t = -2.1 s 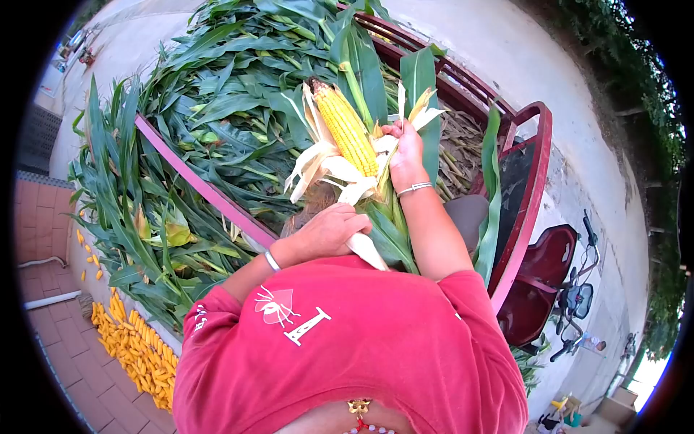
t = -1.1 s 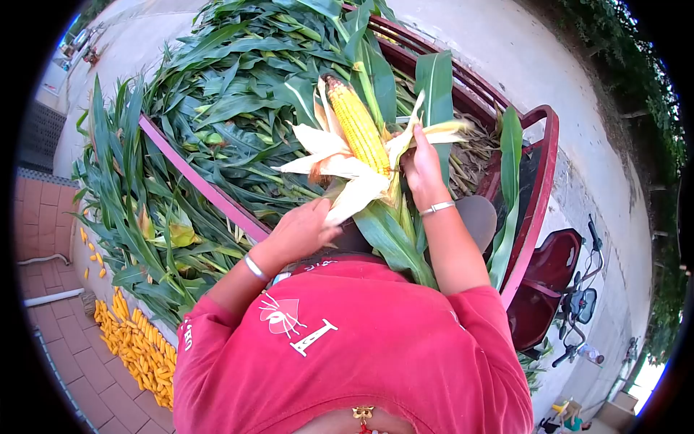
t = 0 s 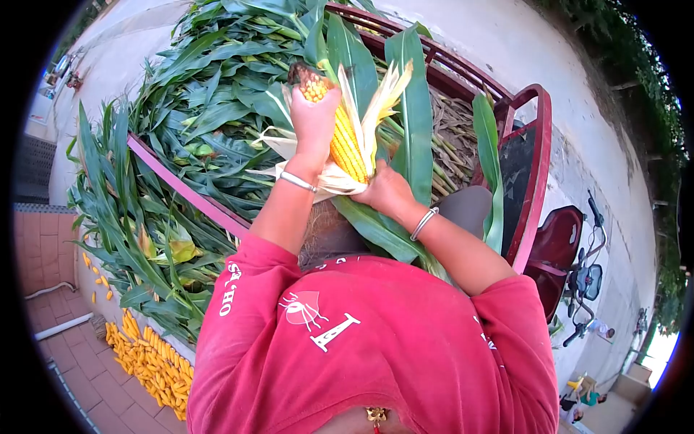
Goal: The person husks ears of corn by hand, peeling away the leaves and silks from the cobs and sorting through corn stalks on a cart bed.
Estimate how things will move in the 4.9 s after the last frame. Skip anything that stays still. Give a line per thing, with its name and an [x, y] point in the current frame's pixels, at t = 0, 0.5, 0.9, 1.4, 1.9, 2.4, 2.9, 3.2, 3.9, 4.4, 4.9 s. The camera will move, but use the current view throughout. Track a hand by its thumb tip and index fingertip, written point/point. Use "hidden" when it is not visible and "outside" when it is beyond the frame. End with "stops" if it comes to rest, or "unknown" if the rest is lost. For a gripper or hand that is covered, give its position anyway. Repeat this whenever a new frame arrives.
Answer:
yellow ear of corn: [337, 130] [227, 74] [347, 89] [483, 98] [423, 134] [370, 158] [376, 150] [371, 127] [377, 144] [384, 137] [378, 133]
leafy corn stalk with opened pale husks: [382, 195] [376, 184] [422, 169] stops
bunch of pale corn husks and silk: hidden [278, 80] [392, 129] [407, 79] [322, 42] [277, 44] [354, 28] outside outside outside outside
left hand: [343, 91]/[328, 84] [159, 38]/[177, 25] [387, 83]/[365, 42] [425, 164]/[404, 84] [340, 66]/[344, 64] [302, 42]/[307, 53] [369, 71]/[376, 72] [308, 11]/[325, 41] [315, 5]/[349, 24] outside/[316, 16] outside/[329, 4]
right hand: [349, 192]/[378, 171] [353, 193]/[371, 166] [334, 172]/[347, 116] [437, 118]/[436, 102] [429, 173]/[425, 148] [371, 207]/[391, 155] [386, 194]/[405, 146] [372, 180]/[389, 138] [390, 182]/[368, 160] [368, 181]/[371, 148] [383, 156]/[362, 155]

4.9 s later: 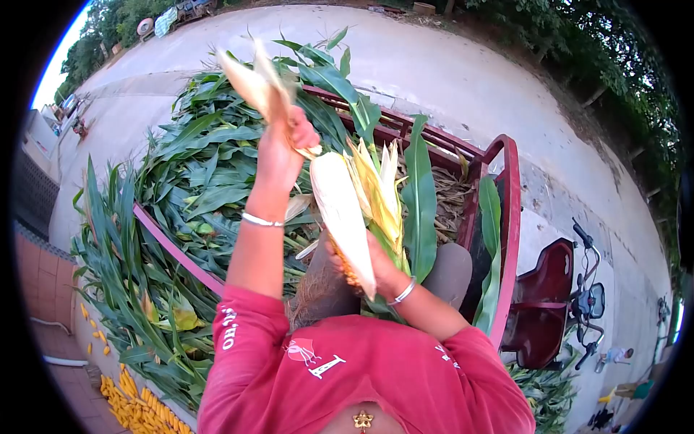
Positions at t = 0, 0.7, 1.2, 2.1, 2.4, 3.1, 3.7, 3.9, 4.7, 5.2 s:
yellow ear of corn: [342, 217] [371, 261] [370, 244] [360, 216] [343, 212] [335, 267] [294, 267] [168, 306] hidden hidden
leafy corn stalk with opened pale husks: [396, 247] [396, 247] [396, 247] [396, 247] [396, 247] [396, 247] [396, 247] [396, 247] [412, 265] [472, 79]
bunch of pale corn husks and silk: [271, 98] [319, 177] [310, 158] [290, 133] [277, 132] [192, 113] hidden hidden hidden hidden
left hand: [281, 106]/[298, 121] [327, 198]/[332, 188] [337, 202]/[343, 157] [304, 124]/[309, 152] [285, 116]/[293, 135] [210, 123]/[215, 138] [298, 257]/[307, 256] [156, 313]/[161, 307] [297, 241]/[304, 238] [306, 232]/[313, 231]
right hand: [349, 234]/[334, 234] [384, 260]/[361, 276] [382, 289]/[373, 244] [357, 258]/[359, 230] [345, 239]/[329, 228] [346, 309]/[344, 281] [355, 280]/[345, 261] [409, 257]/[408, 244] [415, 325]/[429, 295] [500, 120]/[495, 84]

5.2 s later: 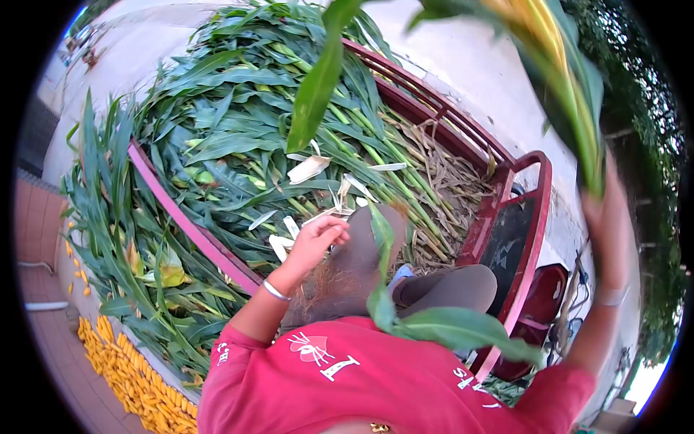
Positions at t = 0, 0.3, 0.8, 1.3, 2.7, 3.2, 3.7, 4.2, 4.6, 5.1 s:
leafy corn stalk with opened pale husks: [580, 125] [539, 58] hidden hidden hidden hidden hidden hidden hidden hidden
leafy corn stalk with green-husked ear: [314, 85] [314, 85] [314, 85] [314, 85] [335, 90] [326, 75] [310, 203] [345, 176] [360, 224] [376, 241]
left hand: [341, 227]/[349, 226] [340, 230]/[346, 230] [286, 272]/[282, 273] [279, 287]/[276, 284] [271, 292]/[271, 289] [286, 280]/[280, 284] [312, 171]/[325, 174] [453, 331]/[458, 330] [464, 360]/[467, 359] [431, 360]/[439, 355]
right hand: [594, 184]/[602, 147] outside [459, 172]/[459, 171] [418, 203]/[422, 198] [422, 200]/[424, 194] [454, 205]/[460, 200] [490, 420]/[503, 414] [521, 414]/[526, 408] [416, 276]/[428, 245] [388, 274]/[401, 254]

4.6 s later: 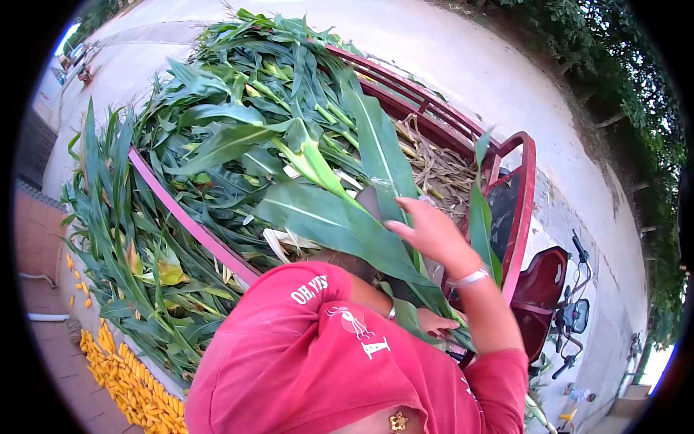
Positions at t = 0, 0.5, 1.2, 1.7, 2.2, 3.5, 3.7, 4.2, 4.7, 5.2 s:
leafy corn stalk with green-husked ear: [342, 193] [356, 208] [368, 233] [373, 236] [377, 220] [372, 252] [371, 263] [372, 255] [379, 267] [389, 266]
left hand: [459, 325]/[463, 327] [421, 322]/[431, 320] [339, 236]/[335, 224] [306, 131]/[299, 131] [298, 91]/[300, 102] [277, 150]/[275, 168] [278, 180]/[275, 200] [295, 187]/[300, 205] [328, 276]/[313, 290] [282, 200]/[287, 203]
right hand: [393, 225]/[403, 198] [370, 234]/[380, 214] [418, 292]/[424, 269] [415, 297]/[419, 274] [389, 260]/[398, 254] [289, 136]/[290, 145] [290, 133]/[290, 146] [288, 163]/[298, 163] [275, 132]/[289, 134] [297, 173]/[306, 169]

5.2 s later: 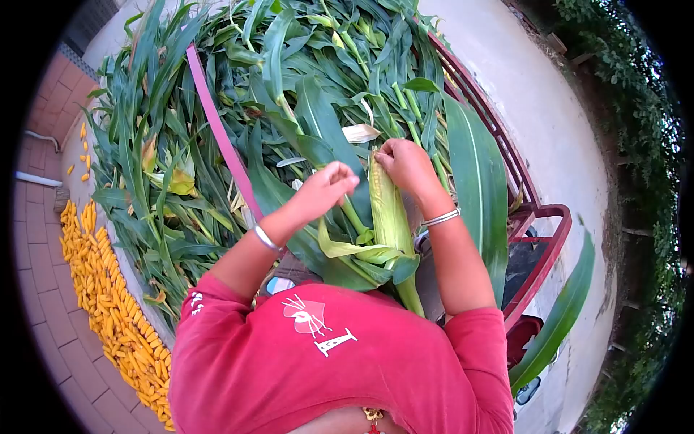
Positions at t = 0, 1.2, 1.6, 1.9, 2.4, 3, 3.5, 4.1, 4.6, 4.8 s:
leafy corn stalk with green-husked ear: [401, 269] [406, 265] [405, 265] [396, 235] [408, 236] [397, 227] [398, 227] [393, 231] [389, 221] [388, 221]
left hand: [356, 179]/[356, 182] [390, 163]/[401, 171] [394, 162]/[402, 167] [409, 139]/[405, 140] [416, 119]/[410, 125] [379, 117]/[394, 123] [364, 125]/[378, 125] [341, 129]/[361, 127] [345, 126]/[358, 129] [371, 122]/[380, 123]
right hand: [379, 156]/[388, 156] [428, 213]/[431, 208] [413, 205]/[406, 200] [431, 189]/[417, 205] [424, 249]/[418, 263] [404, 129]/[408, 121] [386, 112]/[379, 123] [451, 115]/[440, 118] [384, 117]/[374, 127] [389, 120]/[382, 129]

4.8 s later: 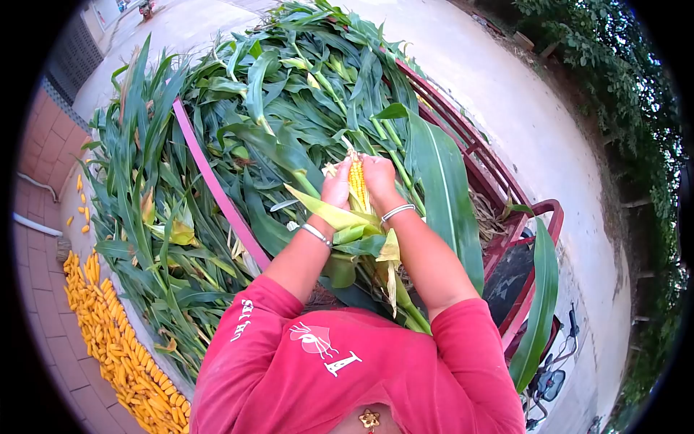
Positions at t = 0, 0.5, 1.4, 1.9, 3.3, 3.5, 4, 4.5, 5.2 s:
leafy corn stalk with green-husked ear: [376, 247] [378, 246] [394, 254] [390, 252] [393, 250] [394, 247] [398, 254] [409, 241] [413, 240]
left hand: [346, 159]/[355, 159] [336, 168]/[354, 162] [353, 166]/[371, 166] [359, 169]/[367, 170] [371, 169]/[379, 169] [366, 154]/[377, 156] [372, 142]/[381, 145] [355, 132]/[364, 133] [391, 248]/[393, 250]
right hand: [364, 154]/[359, 164] [399, 158]/[393, 163] [391, 161]/[384, 164] [374, 157]/[370, 166] [418, 169]/[416, 177] [431, 188]/[427, 199] [446, 286]/[440, 293] [409, 164]/[420, 160] [406, 130]/[413, 141]

